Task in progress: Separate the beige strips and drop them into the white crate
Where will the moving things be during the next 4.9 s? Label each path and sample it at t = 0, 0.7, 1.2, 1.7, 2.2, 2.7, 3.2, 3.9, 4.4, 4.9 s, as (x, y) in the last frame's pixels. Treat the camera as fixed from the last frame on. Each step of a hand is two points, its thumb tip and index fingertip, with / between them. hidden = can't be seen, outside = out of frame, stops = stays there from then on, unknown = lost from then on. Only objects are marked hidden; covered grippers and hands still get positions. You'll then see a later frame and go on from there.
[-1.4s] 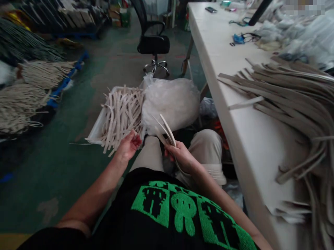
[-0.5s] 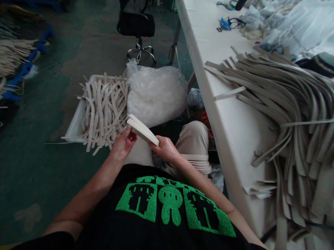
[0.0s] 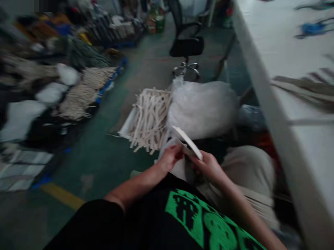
bunch of beige strips: (195, 149) (191, 150) (189, 148) (198, 152) (194, 148) (204, 154) (208, 155) (209, 159) (218, 163) (201, 150)
single beige strip: (186, 149) (180, 153) (179, 151) (186, 156) (187, 155) (195, 158) (208, 162) (205, 164) (206, 167) (198, 171)
clear plastic sleeve: (167, 140) (162, 150) (163, 144) (168, 145) (178, 150) (179, 147) (203, 156) (197, 159) (193, 155) (209, 175)
left hand: (180, 143)/(176, 147) (181, 152)/(177, 150) (182, 153)/(178, 150) (184, 153)/(179, 149) (188, 155)/(185, 150) (185, 152)/(180, 148) (184, 148)/(179, 148) (201, 165)/(197, 160) (198, 164)/(196, 160) (206, 174)/(205, 180)
right hand: (186, 156)/(189, 160) (188, 160)/(191, 162) (188, 158)/(190, 160) (191, 159)/(192, 161) (192, 158)/(195, 161) (197, 161)/(198, 163) (205, 164)/(207, 167) (206, 168)/(211, 174) (213, 173)/(213, 175) (187, 163)/(186, 158)

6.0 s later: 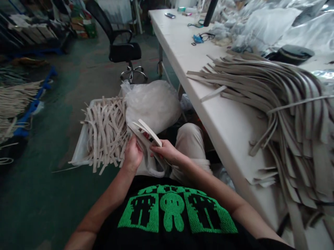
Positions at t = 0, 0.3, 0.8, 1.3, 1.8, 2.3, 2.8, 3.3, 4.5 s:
bunch of beige strips: (156, 139) (160, 135) (158, 132) (164, 127) (167, 125) (165, 125) (165, 124) (164, 124) (158, 140)
single beige strip: (144, 147) (138, 147) (145, 155) (142, 158) (28, 146) (101, 126) (98, 133) stops
clear plastic sleeve: (142, 154) (156, 149) (141, 169) (124, 178) (62, 144) (110, 121) (120, 118) (120, 118) hidden
clear plastic sleeve: hidden hidden hidden hidden hidden hidden hidden (131, 137) (147, 158)
left hand: (136, 132)/(140, 133) (134, 129)/(139, 136) (153, 153)/(153, 161) (134, 173)/(132, 177) (49, 162)/(45, 159) (114, 131)/(113, 133) (136, 141)/(136, 140) (133, 140)/(134, 142) (144, 161)/(147, 167)
right hand: (147, 148)/(151, 149) (151, 141)/(153, 141) (150, 141)/(155, 142) (156, 133)/(161, 135) (158, 130)/(161, 135) (157, 131)/(161, 134) (157, 130)/(159, 133) (156, 130)/(158, 133) (148, 146)/(149, 149)

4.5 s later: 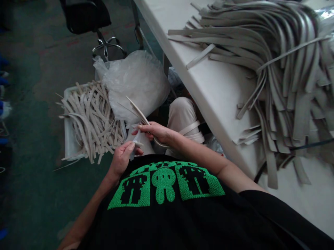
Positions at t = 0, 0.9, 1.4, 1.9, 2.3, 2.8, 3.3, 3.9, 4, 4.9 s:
bunch of beige strips: (144, 119) (153, 106) (149, 107) (148, 105) (149, 110) (150, 111) (141, 123) (149, 123) (150, 126) (143, 125)
single beige strip: hidden hidden hidden hidden (136, 104) (128, 111) (130, 118) (133, 126) (134, 127) (130, 130)
clear plastic sleeve: (136, 140) (146, 123) (150, 134) (150, 135) (119, 125) (104, 126) (129, 127) (112, 126) (112, 126) (109, 129)
left hand: (134, 143)/(139, 148) (121, 138)/(126, 155) (154, 138)/(152, 134) (156, 150)/(153, 152) (114, 123)/(112, 129) (117, 124)/(117, 127) (135, 125)/(133, 129) (112, 123)/(115, 127) (111, 122)/(115, 127) (136, 133)/(136, 135)
right hand: (135, 127)/(137, 131) (144, 114)/(147, 114) (143, 116)/(144, 115) (145, 114)/(144, 113) (141, 116)/(141, 123) (141, 118)/(138, 126) (142, 130)/(136, 126) (147, 133)/(152, 134) (147, 134)/(152, 134) (143, 133)/(145, 136)

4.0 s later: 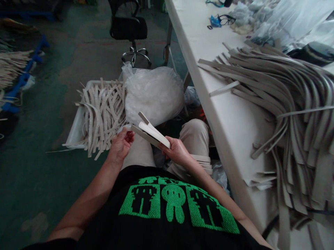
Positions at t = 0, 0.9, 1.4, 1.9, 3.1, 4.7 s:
bunch of beige strips: (162, 139) (155, 136) (151, 138) (154, 135) (166, 139) (169, 127)
single beige strip: (146, 136) (142, 138) (141, 141) (137, 138) (151, 141) (152, 146)
clear plastic sleeve: (126, 128) (123, 131) (119, 135) (109, 130) (134, 133) (144, 141)
left hand: (127, 125)/(127, 130) (147, 142)/(145, 144) (147, 146)/(144, 145) (144, 142)/(141, 140) (146, 140)/(141, 137) (151, 139)/(144, 140)
right hand: (158, 146)/(162, 148) (153, 145)/(154, 147) (153, 147)/(155, 149) (154, 145)/(156, 148) (163, 146)/(164, 149) (161, 132)/(156, 131)

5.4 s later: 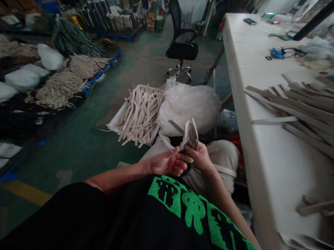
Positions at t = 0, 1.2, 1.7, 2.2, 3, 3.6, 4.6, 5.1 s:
bunch of beige strips: (192, 139) (199, 134) (212, 133) (199, 134) (206, 131) (206, 132) (217, 138) (218, 133)
single beige strip: (177, 150) (187, 144) (182, 144) (182, 145) (143, 151) (119, 93) hidden hidden
clear plastic sleeve: (164, 142) (179, 154) (161, 157) (160, 159) (137, 147) (118, 98) hidden hidden
left hand: (180, 148)/(188, 161) (187, 146)/(184, 143) (174, 150)/(172, 148) (184, 148)/(182, 152) (135, 143)/(143, 142) (125, 97)/(120, 91) (173, 126)/(170, 130) unknown
right hand: (183, 146)/(183, 147) (189, 137)/(191, 141) (202, 134)/(197, 134) (191, 135)/(191, 141) (194, 134)/(196, 139) (199, 131)/(195, 135) (208, 138)/(201, 142) (210, 134)/(203, 138)

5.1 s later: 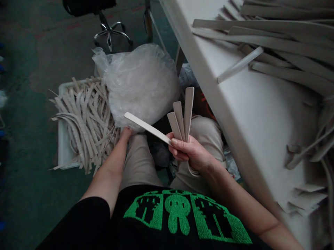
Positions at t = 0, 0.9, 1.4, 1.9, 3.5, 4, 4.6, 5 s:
bunch of beige strips: (181, 129) (168, 134) (136, 144) (134, 147) (140, 131) (151, 120) (140, 127) (143, 121)
clear plastic sleeve: hidden (121, 143) (121, 155) (127, 159) (139, 146) (131, 147) (139, 148) (138, 152)
right hand: (171, 141)/(167, 143) (156, 146)/(157, 142) (132, 154)/(133, 156) (127, 159)/(130, 158) (135, 141)/(137, 144) (141, 131)/(143, 134) (134, 137)/(135, 139) (136, 132)/(137, 135)

